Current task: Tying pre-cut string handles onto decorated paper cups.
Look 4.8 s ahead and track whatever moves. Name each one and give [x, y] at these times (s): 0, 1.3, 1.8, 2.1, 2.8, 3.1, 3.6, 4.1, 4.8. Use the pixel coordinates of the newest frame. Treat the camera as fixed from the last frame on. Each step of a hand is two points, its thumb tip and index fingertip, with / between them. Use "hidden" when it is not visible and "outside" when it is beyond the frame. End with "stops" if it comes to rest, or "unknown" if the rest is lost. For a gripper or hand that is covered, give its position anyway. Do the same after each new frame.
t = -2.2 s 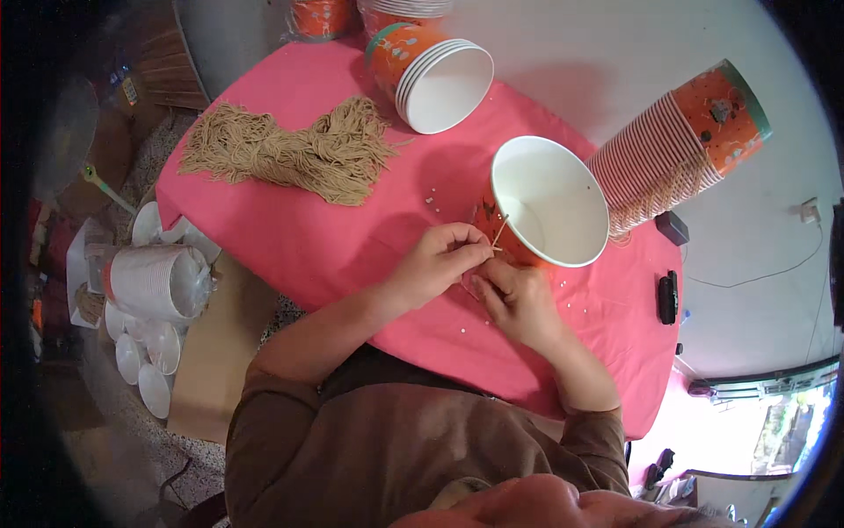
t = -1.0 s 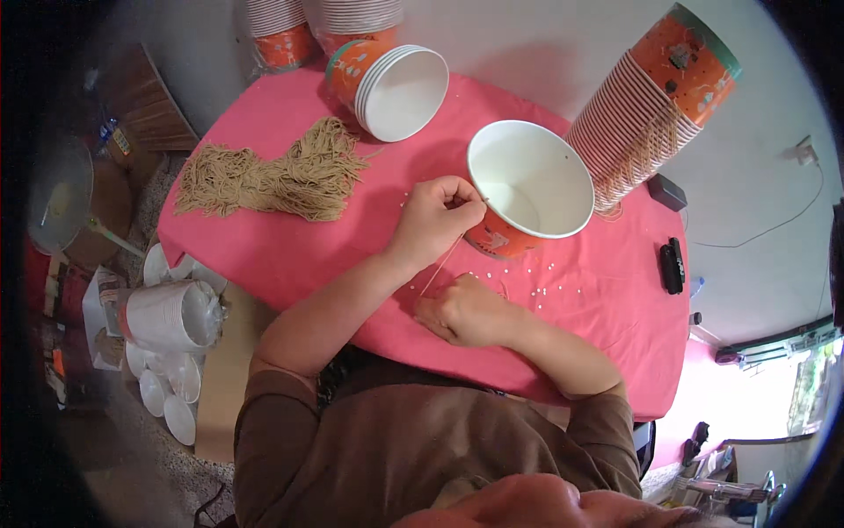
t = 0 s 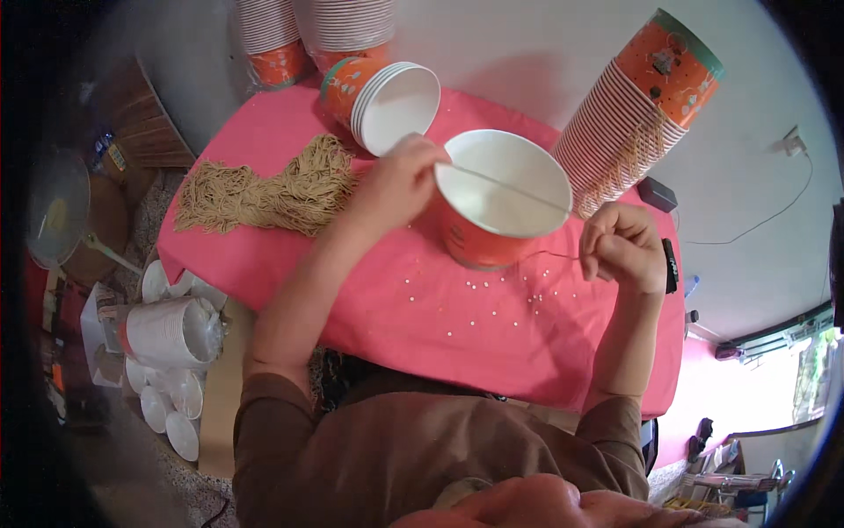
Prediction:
orange decorated paper cup: [501, 198] [473, 239] [473, 239] [471, 239] [500, 222] [501, 219] [494, 197] [493, 187] [491, 189]
tan string handle: [512, 189] [483, 224] [475, 250] [479, 207] [529, 190] [518, 195] [518, 186] [504, 169] [458, 213]
left hand: [430, 173]/[445, 154] [460, 236]/[465, 224] [430, 265]/[430, 256] [406, 277]/[419, 257] [423, 283]/[436, 267] [428, 281]/[440, 266] [447, 227]/[450, 208] [459, 229]/[453, 220] [441, 202]/[448, 175]
right hand: [595, 237]/[587, 243] [490, 249]/[476, 213] [462, 262]/[463, 257] [471, 265]/[470, 262] [470, 277]/[478, 273] [467, 278]/[475, 273] [479, 255]/[478, 243] [481, 228]/[478, 221] [462, 218]/[459, 209]

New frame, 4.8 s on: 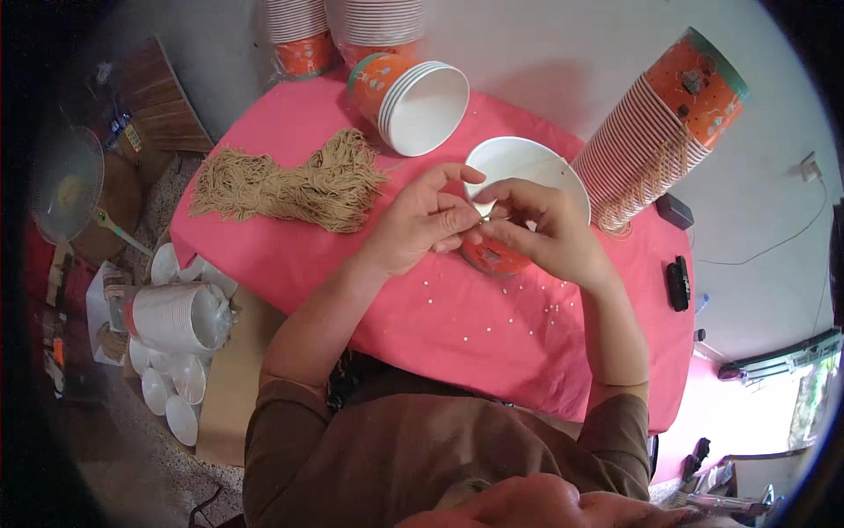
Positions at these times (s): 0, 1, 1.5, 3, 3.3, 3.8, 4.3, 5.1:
orange decorated paper cup: [524, 198] [511, 203] [507, 206] [510, 204] [510, 205] [506, 210] [505, 208] [510, 218]
tan string handle: [488, 219] [485, 210] [484, 219] [473, 221] [474, 221] [488, 213] [489, 234] [522, 265]
left hand: [472, 207]/[480, 179] [469, 207]/[473, 216] [463, 220]/[472, 215] [452, 218]/[457, 218] [453, 219]/[459, 219] [460, 224]/[464, 225] [459, 236]/[463, 236] [474, 276]/[478, 276]
right hand: [492, 224]/[489, 215] [500, 224]/[498, 206] [506, 221]/[508, 213] [478, 232]/[477, 218] [487, 224]/[484, 212] [504, 212]/[504, 204] [505, 248]/[501, 229] [498, 307]/[495, 283]

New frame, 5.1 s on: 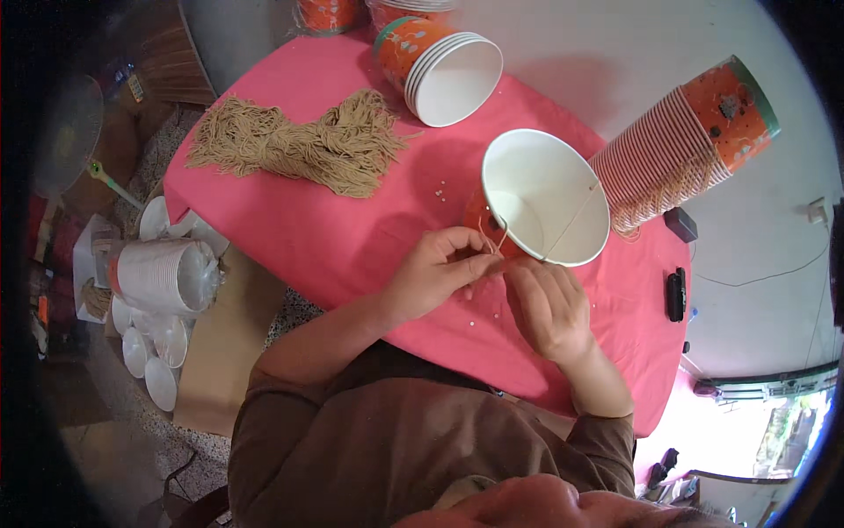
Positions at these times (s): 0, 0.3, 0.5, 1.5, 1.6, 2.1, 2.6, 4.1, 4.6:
orange decorated paper cup: [538, 205] [533, 194] [529, 191] [539, 193] [541, 193] [564, 211] [565, 207] [790, 138] [766, 116]
tan string handle: [543, 255] [543, 246] [551, 248] [552, 250] [548, 248] [544, 254] [541, 255] [769, 157] [768, 152]
left hand: [492, 260]/[495, 261] [493, 242]/[495, 248] [469, 198]/[471, 204] [496, 220]/[490, 228] [494, 213]/[488, 220] [501, 208]/[499, 216] [504, 214]/[500, 217] [469, 195]/[472, 190] [460, 189]/[462, 184]
right hand: [513, 296]/[515, 271] [516, 295]/[513, 272] [534, 292]/[531, 276] [503, 287]/[503, 266] [501, 289]/[495, 265] [490, 287]/[488, 267] [497, 291]/[496, 268] unknown

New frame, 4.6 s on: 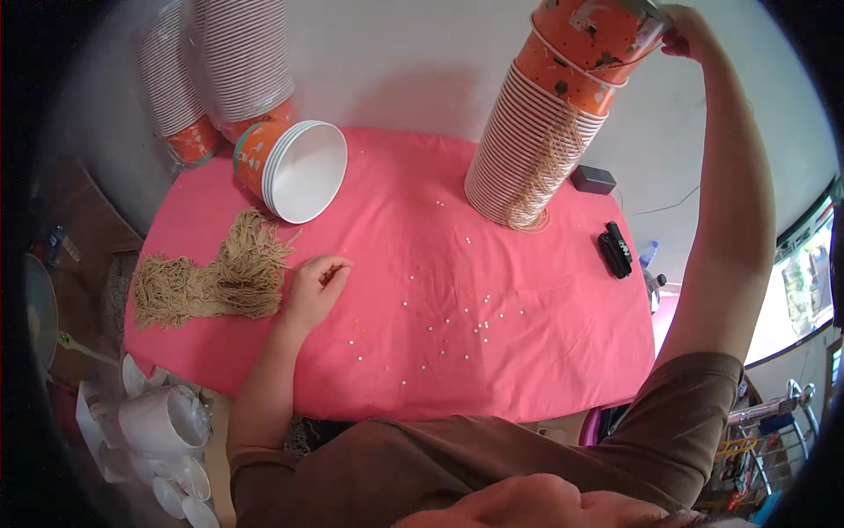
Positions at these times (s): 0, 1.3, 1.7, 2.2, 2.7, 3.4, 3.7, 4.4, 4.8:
orange decorated paper cup: [596, 32] [553, 58] [553, 50] stops
tan string handle: [622, 63] [583, 84] [554, 119] hidden hidden hidden hidden hidden hidden
orange decorated paper cup: [309, 172] [309, 172] [309, 172] [309, 172] [308, 166] [356, 186] [371, 206] [366, 236] [388, 238]
short stack of orange paper cups: [285, 168] [285, 168] [285, 168] [285, 168] [266, 173] [279, 185] [274, 177] [269, 187] [269, 187]
left hand: [338, 275]/[339, 269] [329, 282]/[329, 276] [329, 279]/[331, 274] [291, 250]/[290, 238] [281, 246]/[258, 206] [328, 237]/[296, 192] [314, 240]/[292, 204] [366, 296]/[306, 217] [386, 306]/[321, 228]
right hand: [645, 7]/[646, 17] [611, 40]/[616, 50] [615, 43]/[597, 78] [405, 233]/[412, 219] [287, 217]/[286, 211] [354, 240]/[364, 232] [404, 244]/[397, 231] [425, 279]/[407, 268] [408, 296]/[401, 282]

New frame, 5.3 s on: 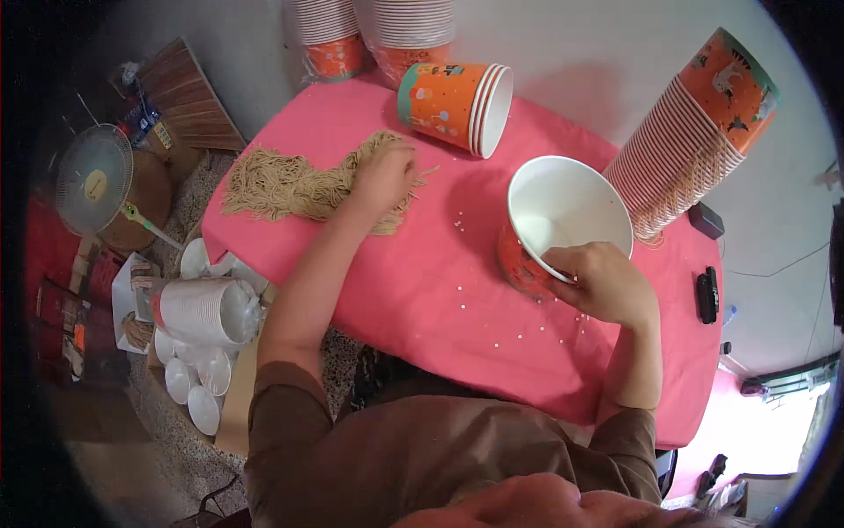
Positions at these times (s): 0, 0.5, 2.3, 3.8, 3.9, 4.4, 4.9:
tan string handle: hidden hidden [499, 232] [494, 229] [480, 228] [480, 231] [534, 224]
left hand: [413, 169]/[410, 165] [415, 169]/[413, 168] [503, 234]/[500, 228] [461, 245]/[467, 247] [464, 237]/[477, 236] [465, 225]/[483, 210] [521, 226]/[527, 222]
right hand: [554, 285]/[559, 272] [548, 284]/[555, 271] [535, 228]/[529, 217] [580, 249]/[573, 221] [555, 249]/[547, 228] [573, 226]/[570, 222] [563, 227]/[560, 219]

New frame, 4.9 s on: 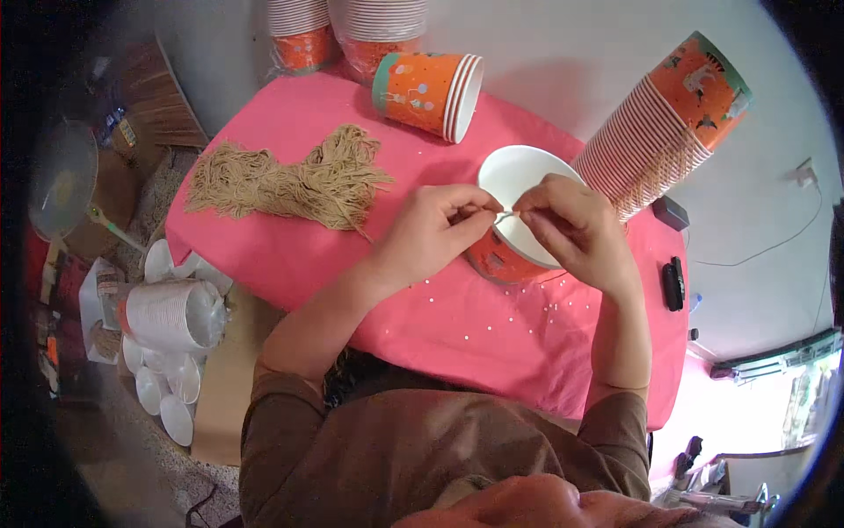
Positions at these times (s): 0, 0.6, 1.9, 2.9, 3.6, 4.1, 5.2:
tan string handle: [504, 215] [496, 219] [476, 273] [468, 278] [467, 278] [478, 265] [487, 251]
left hand: [491, 218]/[496, 214] [487, 221]/[493, 222] [468, 220]/[468, 217] [469, 222]/[474, 226] [475, 236]/[480, 230] [463, 254]/[464, 249] [476, 268]/[479, 267]
right hand: [533, 218]/[530, 210] [515, 230]/[517, 216] [480, 219]/[496, 222] [493, 235]/[496, 224] [513, 262]/[516, 248] [494, 297]/[491, 279] [472, 294]/[477, 291]

